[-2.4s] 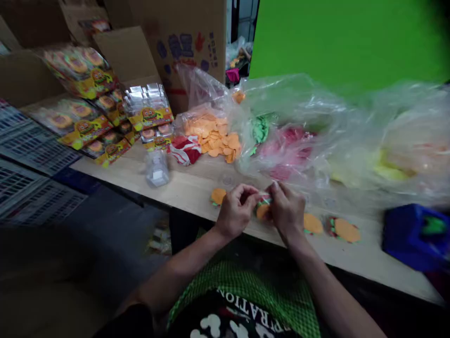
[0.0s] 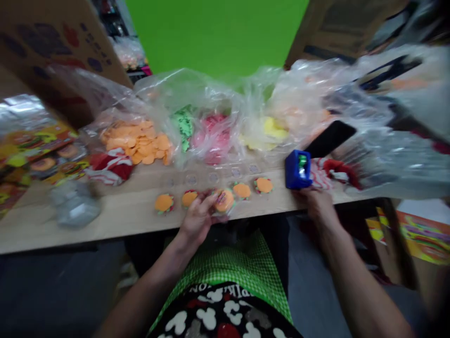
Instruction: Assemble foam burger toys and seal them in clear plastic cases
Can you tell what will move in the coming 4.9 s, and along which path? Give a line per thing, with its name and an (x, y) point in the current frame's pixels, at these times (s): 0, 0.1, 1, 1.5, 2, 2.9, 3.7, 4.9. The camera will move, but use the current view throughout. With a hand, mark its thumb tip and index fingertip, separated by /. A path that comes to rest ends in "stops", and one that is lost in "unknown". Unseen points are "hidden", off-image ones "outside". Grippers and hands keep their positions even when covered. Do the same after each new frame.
foam burger in clear plastic case: (224, 200) (217, 198) (192, 196) (194, 197) (164, 196) (127, 195) stops
foam burger in clear plastic case: (164, 203) (164, 203) (164, 203) (164, 203) (164, 203) (161, 208) (165, 212) (190, 198)
left hand: (220, 195)/(216, 191) (212, 190)/(210, 188) (184, 195)/(181, 191) (181, 201)/(190, 193) unknown
right hand: (299, 189)/(304, 193) (291, 192)/(292, 196) (199, 204)/(202, 185) (201, 198)/(201, 172) (178, 181)/(169, 175) (178, 217)/(158, 204) (172, 201)/(182, 205) unknown

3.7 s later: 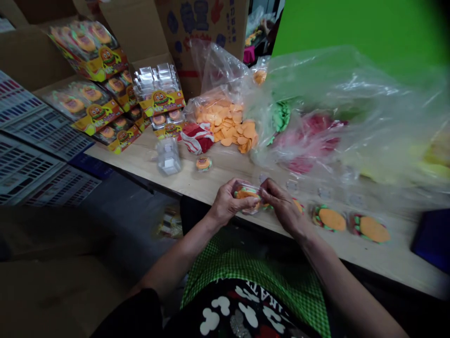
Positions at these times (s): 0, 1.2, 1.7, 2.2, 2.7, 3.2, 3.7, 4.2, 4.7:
foam burger in clear plastic case: (247, 197) (281, 197) (281, 194) (292, 195) (275, 215) (265, 282) (273, 279) (266, 243) (270, 210)
left hand: (260, 200)/(249, 187) (276, 184)/(273, 183) (275, 187)/(270, 189) (293, 196)/(278, 189) (269, 205)/(262, 203) (258, 273)/(250, 269) (278, 297)/(276, 269) (278, 255)/(268, 232) (283, 215)/(267, 198)

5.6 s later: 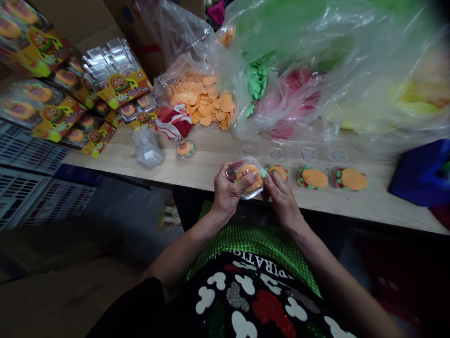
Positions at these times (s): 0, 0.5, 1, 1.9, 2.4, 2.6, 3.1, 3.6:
foam burger in clear plastic case: (248, 177) (246, 175) (259, 207) (258, 232) (249, 236) (246, 228) (239, 234) (243, 235)
left hand: (259, 175)/(243, 166) (253, 171)/(237, 165) (251, 192)/(247, 193) (259, 231)/(251, 220) (256, 224)/(252, 224) (247, 216)/(245, 216) (245, 220)/(245, 223) (238, 220)/(234, 221)
right hand: (264, 176)/(269, 189) (264, 175)/(271, 186) (270, 192)/(277, 204) (268, 220)/(275, 230) (257, 227)/(263, 234) (253, 223)/(262, 231) (244, 222)/(252, 229) (246, 219)/(243, 228)

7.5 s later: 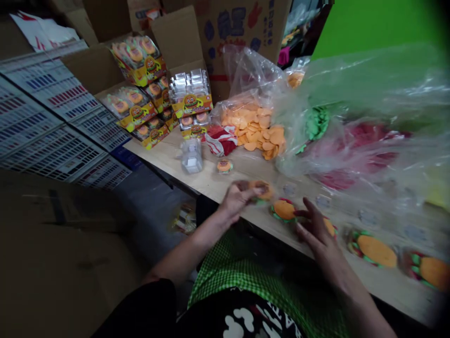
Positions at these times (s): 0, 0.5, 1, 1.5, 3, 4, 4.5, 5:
foam burger in clear plastic case: (261, 191) (245, 180) (244, 171) stops
foam burger in clear plastic case: (283, 209) (283, 209) (283, 209) (279, 206) (287, 217) (299, 228) (313, 224) (305, 226)
left hand: (265, 190)/(259, 187) (249, 176)/(238, 169) (280, 229)/(274, 189) (282, 221)/(274, 208) (303, 221)/(282, 202) (299, 212)/(297, 215) (303, 224)/(294, 219) (305, 216)/(298, 213)
right hand: (296, 221)/(303, 198) (317, 210)/(309, 200) (295, 183)/(293, 174) (292, 228)/(281, 200) (310, 212)/(309, 219) (309, 209)/(303, 216) (326, 209)/(324, 217) (321, 208)/(313, 215)

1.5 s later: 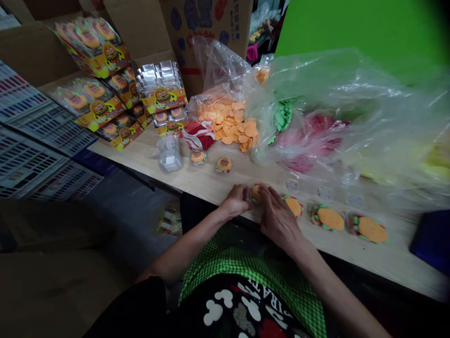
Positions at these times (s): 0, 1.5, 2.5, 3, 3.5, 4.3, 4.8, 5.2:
foam burger in clear plastic case: (256, 193) (263, 202) (273, 210) (284, 205) (278, 208) (275, 203) (278, 214) (275, 200)
left hand: (260, 207)/(252, 196) (275, 203)/(258, 189) (272, 196)/(271, 199) (276, 206)/(269, 203) (277, 199)/(272, 198) (284, 210)/(270, 192) (291, 222)/(277, 204) (284, 201)/(265, 188)
right hand: (268, 212)/(257, 188) (280, 195)/(281, 202) (280, 192)/(276, 199) (293, 191)/(292, 198) (289, 190)/(284, 198) (287, 190)/(287, 197) (287, 197)/(294, 209) (291, 207)/(292, 220)

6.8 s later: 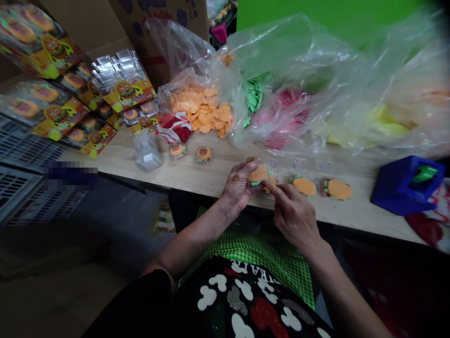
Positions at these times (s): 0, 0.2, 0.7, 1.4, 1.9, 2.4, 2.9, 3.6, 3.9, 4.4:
foam burger in clear plastic case: (258, 175) (260, 175) (256, 176) (253, 180) (264, 189) (257, 191) (252, 192) (244, 178) (242, 175) (254, 192)
left hand: (261, 163)/(254, 163) (263, 165)/(255, 163) (256, 168)/(252, 166) (256, 172)/(250, 167) (272, 194)/(264, 177) (269, 199)/(260, 181) (267, 197)/(258, 184) (255, 173)/(242, 168) (251, 173)/(239, 168) (253, 181)/(246, 181)
right hand: (280, 201)/(264, 182) (278, 200)/(262, 182) (267, 203)/(252, 189) (271, 200)/(258, 184) (280, 182)/(280, 192) (274, 184)/(277, 195) (265, 185)/(270, 196) (260, 181)/(265, 194) (258, 178)/(252, 173) (255, 190)/(255, 186)

